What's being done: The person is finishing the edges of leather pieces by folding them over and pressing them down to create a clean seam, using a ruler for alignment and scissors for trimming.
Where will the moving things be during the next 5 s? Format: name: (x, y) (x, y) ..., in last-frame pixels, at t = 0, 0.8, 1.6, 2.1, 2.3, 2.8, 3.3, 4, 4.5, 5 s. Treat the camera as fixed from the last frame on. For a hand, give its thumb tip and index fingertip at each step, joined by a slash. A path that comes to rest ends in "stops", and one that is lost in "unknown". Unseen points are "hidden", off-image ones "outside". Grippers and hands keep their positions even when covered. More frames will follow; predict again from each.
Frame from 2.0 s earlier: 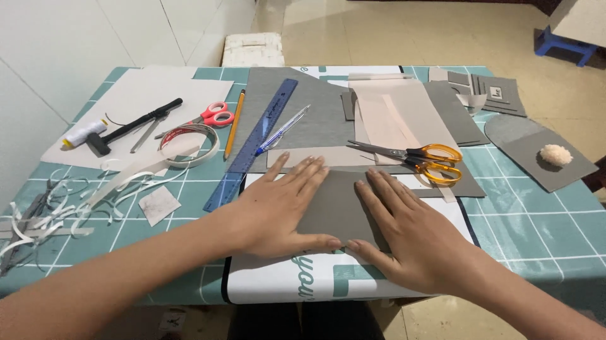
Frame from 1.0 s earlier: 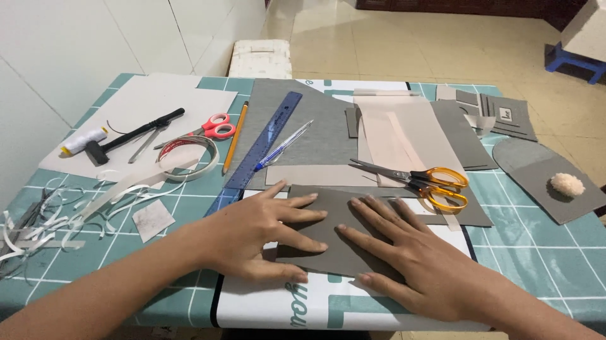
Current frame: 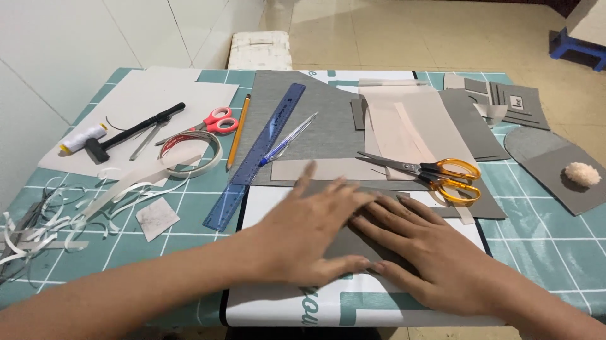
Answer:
large gray leather piece with pale lining: (358, 236) (362, 230) (362, 230) (362, 230) (362, 230) (362, 230) (362, 230) (356, 229) (337, 154) (328, 168)
left hand: (366, 256)/(371, 201) (369, 269)/(376, 195) (388, 270)/(379, 192) (378, 275)/(375, 183) (371, 272)/(376, 187) (368, 265)/(364, 182) (341, 253)/(317, 172) (346, 202)/(341, 177) (317, 139)/(295, 142) (342, 169)/(322, 151)
right hand: (375, 265)/(350, 213) (402, 261)/(366, 225) (404, 273)/(366, 232) (406, 272)/(364, 262) (408, 277)/(363, 266) (408, 285)/(364, 270) (410, 291)/(366, 271) (406, 289)/(364, 271) (401, 172)/(408, 104) (371, 156)/(358, 155)

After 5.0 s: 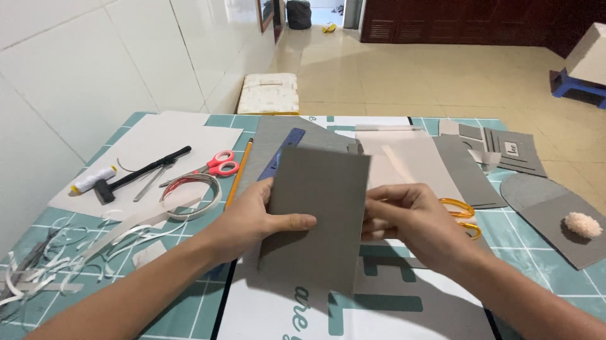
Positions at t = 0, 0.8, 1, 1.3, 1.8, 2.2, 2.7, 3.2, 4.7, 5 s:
large gray leather piece with pale lining: (314, 219) (316, 225) (316, 226) (316, 232) (314, 230) (313, 240) (311, 236) (312, 242) stops
left hand: (328, 220)/(311, 200) (298, 186)/(302, 206) (304, 193)/(310, 201) (319, 215)/(313, 200) (303, 201)/(281, 154) (322, 221)/(307, 159) (356, 297)/(354, 225) (356, 295)/(347, 235) (341, 259)/(323, 211) (317, 239)/(299, 190)
right hand: (360, 204)/(348, 202) (346, 220)/(360, 236) (346, 220)/(363, 238) (342, 229)/(358, 242) (343, 254)/(342, 249) (341, 260)/(352, 256) (344, 260)/(345, 251) (356, 277)/(329, 225) (351, 281)/(332, 208) (353, 283)/(333, 210)

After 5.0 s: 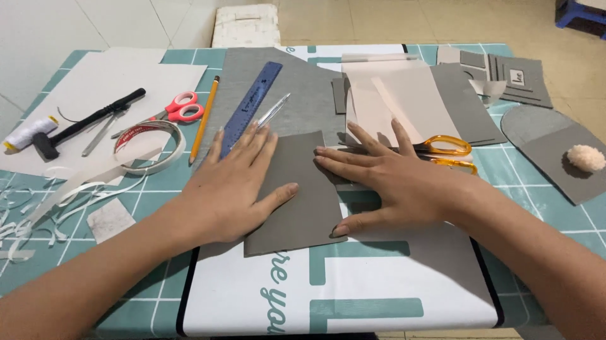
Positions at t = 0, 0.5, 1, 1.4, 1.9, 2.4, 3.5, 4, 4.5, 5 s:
large gray leather piece with pale lining: (294, 194) (294, 194) (294, 185) (301, 196) (318, 257) (316, 223) (307, 233) stops
left hand: (295, 187)/(274, 134) (278, 163)/(251, 118) (275, 150)/(262, 170) (284, 162)/(293, 167) (303, 226)/(306, 207) (274, 211)/(272, 201) (321, 242)/(318, 167) (313, 256)/(313, 176) (312, 275)/(284, 178) (309, 290)/(285, 176)
right hand: (335, 232)/(313, 154) (337, 234)/(312, 158) (340, 235)/(315, 158) (335, 170)/(338, 97) (331, 175)/(331, 173) (350, 166)/(352, 163) (289, 268)/(280, 184) (305, 264)/(317, 173) (332, 262)/(328, 182) (343, 263)/(315, 206)

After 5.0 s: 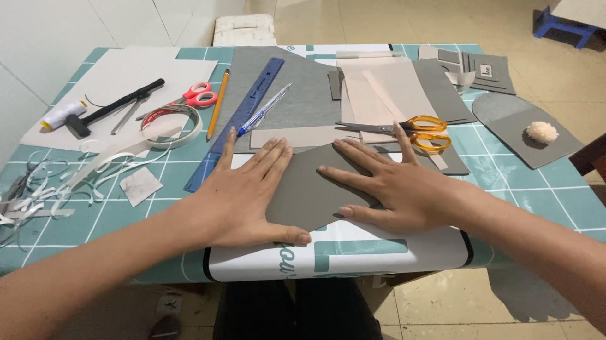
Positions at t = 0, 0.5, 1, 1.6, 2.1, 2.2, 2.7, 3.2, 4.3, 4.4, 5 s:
large gray leather piece with pale lining: (311, 189) (311, 189) (311, 189) (301, 153) (304, 161) (304, 161) (304, 161) (293, 152) (186, 15) (196, 27) (301, 170)
small gray leather rectangle: (442, 92) (442, 92) (442, 92) (442, 92) (442, 92) (442, 92) (442, 92) (442, 92) (441, 63) (447, 60) (475, 33)
left hand: (313, 239)/(291, 147) (313, 239)/(290, 145) (311, 239)/(321, 183) (257, 89)/(282, 67) (198, 53)/(179, 86) (208, 55)/(193, 82) (271, 121)/(261, 101) (239, 107)/(240, 105) (100, 4)/(93, 4) (114, 9)/(114, 8) (266, 102)/(273, 91)
right hand: (340, 211)/(316, 168) (341, 217)/(316, 168) (343, 207)/(315, 154) (403, 83)/(399, 76) (488, 16)/(480, 63) (466, 41)/(466, 41) (428, 74)/(418, 81) (442, 92)/(460, 72) (458, 67)/(457, 82) (469, 61)/(466, 76) (521, 34)/(505, 50)

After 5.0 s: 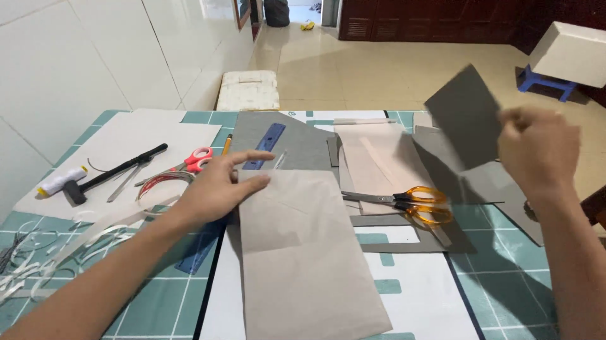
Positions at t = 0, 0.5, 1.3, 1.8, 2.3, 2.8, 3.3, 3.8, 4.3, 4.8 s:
large gray leather piece with pale lining: (301, 247) (300, 222) (302, 249) (300, 250) (293, 221) stops
small gray leather rectangle: (469, 117) (318, 277) (352, 170) (362, 173) stops
gray leather panel with center crease: (459, 172) (459, 172) (459, 172) (459, 172) (358, 185) (312, 299) (307, 292) stops
left hand: (268, 178)/(274, 165) (267, 180)/(266, 157) (258, 192)/(266, 171) (259, 192)/(264, 179) (253, 155)/(264, 153) (273, 272)/(282, 236) (259, 261)/(257, 255) (263, 255)/(257, 253) stops
right hand: (513, 117)/(499, 130) (332, 231)/(325, 229) (379, 160)/(378, 163) (452, 162)/(478, 141) (396, 152)/(391, 150) (312, 230)/(307, 224) (326, 230)/(330, 230) (299, 309)/(269, 301) (300, 305)/(265, 305) (300, 322)/(261, 313)

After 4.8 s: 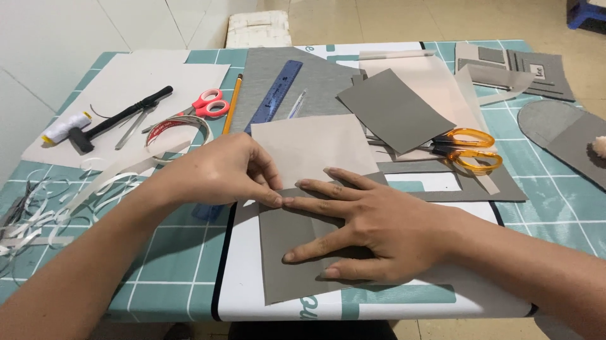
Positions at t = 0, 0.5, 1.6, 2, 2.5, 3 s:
gray leather panel with center crease: (329, 238) (327, 239) (329, 249) (329, 253) (333, 244) (335, 248)
left hand: (279, 203)/(276, 204) (279, 204)/(277, 200) (276, 215)/(265, 212) (278, 228)/(256, 223) (268, 204)/(257, 209) (269, 206)/(249, 211)
right hand: (326, 273)/(282, 262) (328, 280)/(283, 263) (332, 301)/(282, 274) (335, 307)/(281, 287) (334, 284)/(302, 215) (334, 288)/(312, 213)

